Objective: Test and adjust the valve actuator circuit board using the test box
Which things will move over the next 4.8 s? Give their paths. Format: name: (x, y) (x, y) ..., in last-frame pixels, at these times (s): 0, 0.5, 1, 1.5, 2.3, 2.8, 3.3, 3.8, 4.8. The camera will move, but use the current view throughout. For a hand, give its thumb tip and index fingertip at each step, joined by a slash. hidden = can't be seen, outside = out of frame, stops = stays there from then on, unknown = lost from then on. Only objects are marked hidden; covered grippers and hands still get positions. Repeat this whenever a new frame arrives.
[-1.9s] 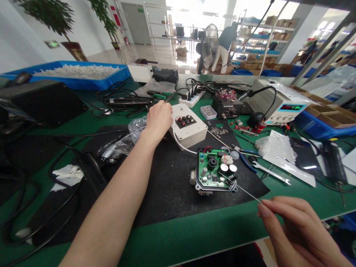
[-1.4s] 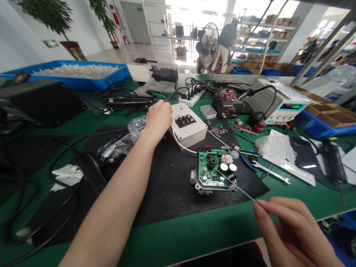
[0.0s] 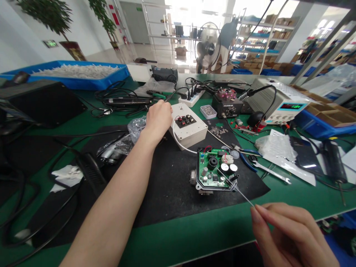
right hand: (258, 209)/(257, 213) (257, 211)/(257, 214) (258, 210)/(256, 214) (257, 209)/(255, 213) (256, 209)/(255, 211) (252, 208)/(254, 211) (256, 208)/(254, 209) stops

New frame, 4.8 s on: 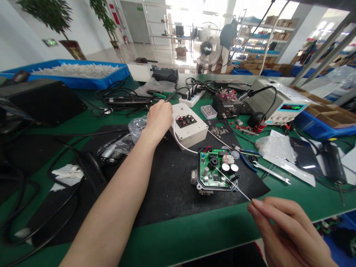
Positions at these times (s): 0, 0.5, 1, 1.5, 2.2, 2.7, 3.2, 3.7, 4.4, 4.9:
right hand: (257, 208)/(254, 208) (255, 206)/(252, 207) (261, 207)/(254, 203) (259, 209)/(251, 204) (260, 217)/(251, 204) (261, 215)/(250, 201) (254, 204)/(244, 210) (247, 219)/(237, 208) (254, 201)/(257, 195) (266, 223)/(248, 206)

